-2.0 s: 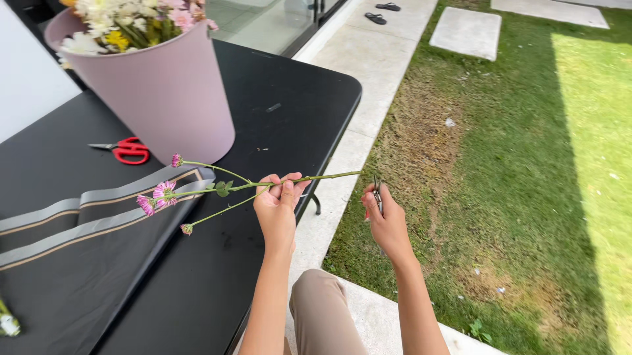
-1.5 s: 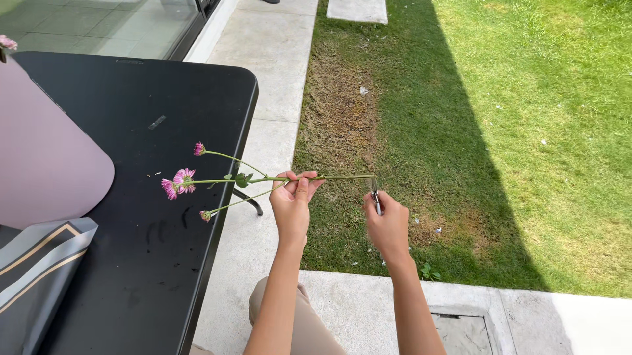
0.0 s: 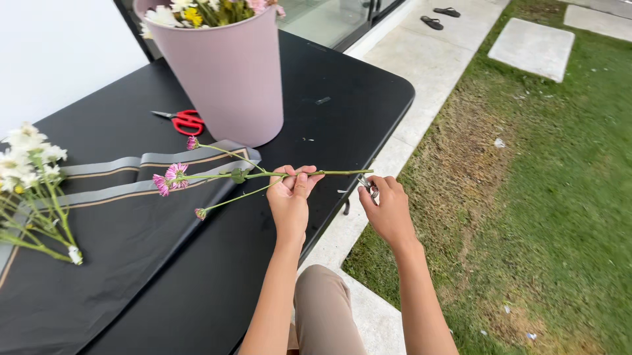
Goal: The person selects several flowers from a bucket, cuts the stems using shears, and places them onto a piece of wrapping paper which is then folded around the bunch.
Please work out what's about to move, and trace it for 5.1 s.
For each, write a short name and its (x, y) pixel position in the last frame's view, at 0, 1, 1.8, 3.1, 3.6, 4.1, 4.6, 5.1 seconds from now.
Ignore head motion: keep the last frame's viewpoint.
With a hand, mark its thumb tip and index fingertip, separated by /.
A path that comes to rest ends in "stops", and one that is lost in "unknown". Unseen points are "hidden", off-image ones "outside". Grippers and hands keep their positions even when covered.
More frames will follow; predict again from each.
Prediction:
pink flower stem: (259, 176) (15, 281) (38, 213) (52, 229) (63, 217) (62, 223) (44, 223) (44, 226)
red-handled pruning shears: (371, 189) (292, 186) stops
bunch of white, red and yellow flowers: (30, 192) (30, 192) (30, 192) (12, 224) outside outside outside outside
left hand: (300, 175)/(294, 176) (82, 258)/(75, 260) (46, 280)/(21, 268) (89, 272)/(65, 264) (80, 265)/(64, 258) (83, 264)/(65, 259) (81, 268)/(46, 265) (82, 270)/(44, 264)
right hand: (360, 190)/(367, 183) (172, 219)/(162, 211) (86, 253)/(88, 251) (81, 259)/(85, 262) (80, 246)/(91, 251) (84, 252)/(95, 247) (70, 247)/(79, 246) (72, 250)/(92, 241)

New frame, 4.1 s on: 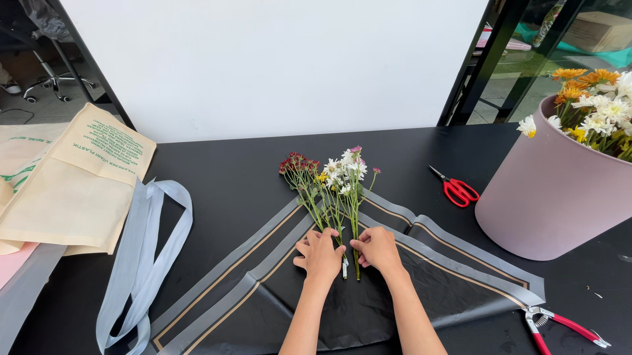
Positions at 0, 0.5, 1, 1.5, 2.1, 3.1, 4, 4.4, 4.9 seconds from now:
pink flower stem: (354, 215) (345, 209) (341, 211) (342, 212) (345, 200) stops
black wrapping paper with grey and gold border: (348, 281) (348, 281) (348, 281) (348, 281) (348, 281) (348, 281) (342, 298) (350, 295) (374, 258)
left hand: (341, 249)/(334, 237) (341, 251)/(325, 233) (344, 255)/(326, 232) (342, 254)/(326, 234) (283, 316)/(253, 291) (258, 352)/outside (269, 334)/(236, 317) (292, 308)/(265, 287) (359, 306)/(352, 267)
right hand: (355, 245)/(359, 245) (349, 235)/(352, 237) (349, 237)/(357, 238) (348, 238)/(355, 242) (325, 293)/(337, 259) (291, 310)/(303, 279) (318, 300)/(325, 269) (317, 302)/(330, 273) (350, 288)/(350, 293)

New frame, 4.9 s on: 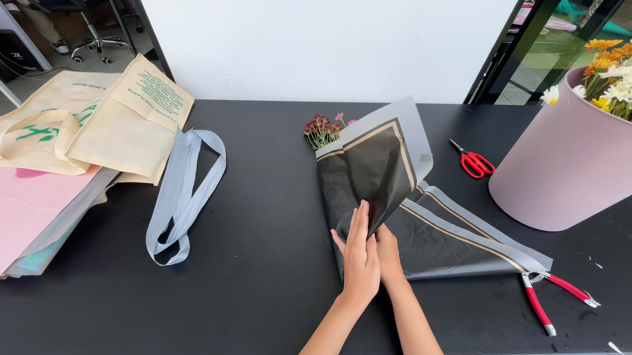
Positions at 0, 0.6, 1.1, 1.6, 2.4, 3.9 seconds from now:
black wrapping paper with grey and gold border: (385, 202) (396, 210) (397, 210) (401, 214) (405, 211) (386, 199)
left hand: (368, 238)/(365, 204) (395, 251)/(401, 222) (369, 219)/(373, 203) (385, 231)/(378, 209) (387, 226)/(383, 206) (357, 178)/(346, 195)
right hand: (361, 228)/(360, 234) (403, 227)/(405, 216) (431, 223)/(427, 219) (406, 233)/(422, 228) (390, 236)/(410, 217) (376, 259)/(370, 224)

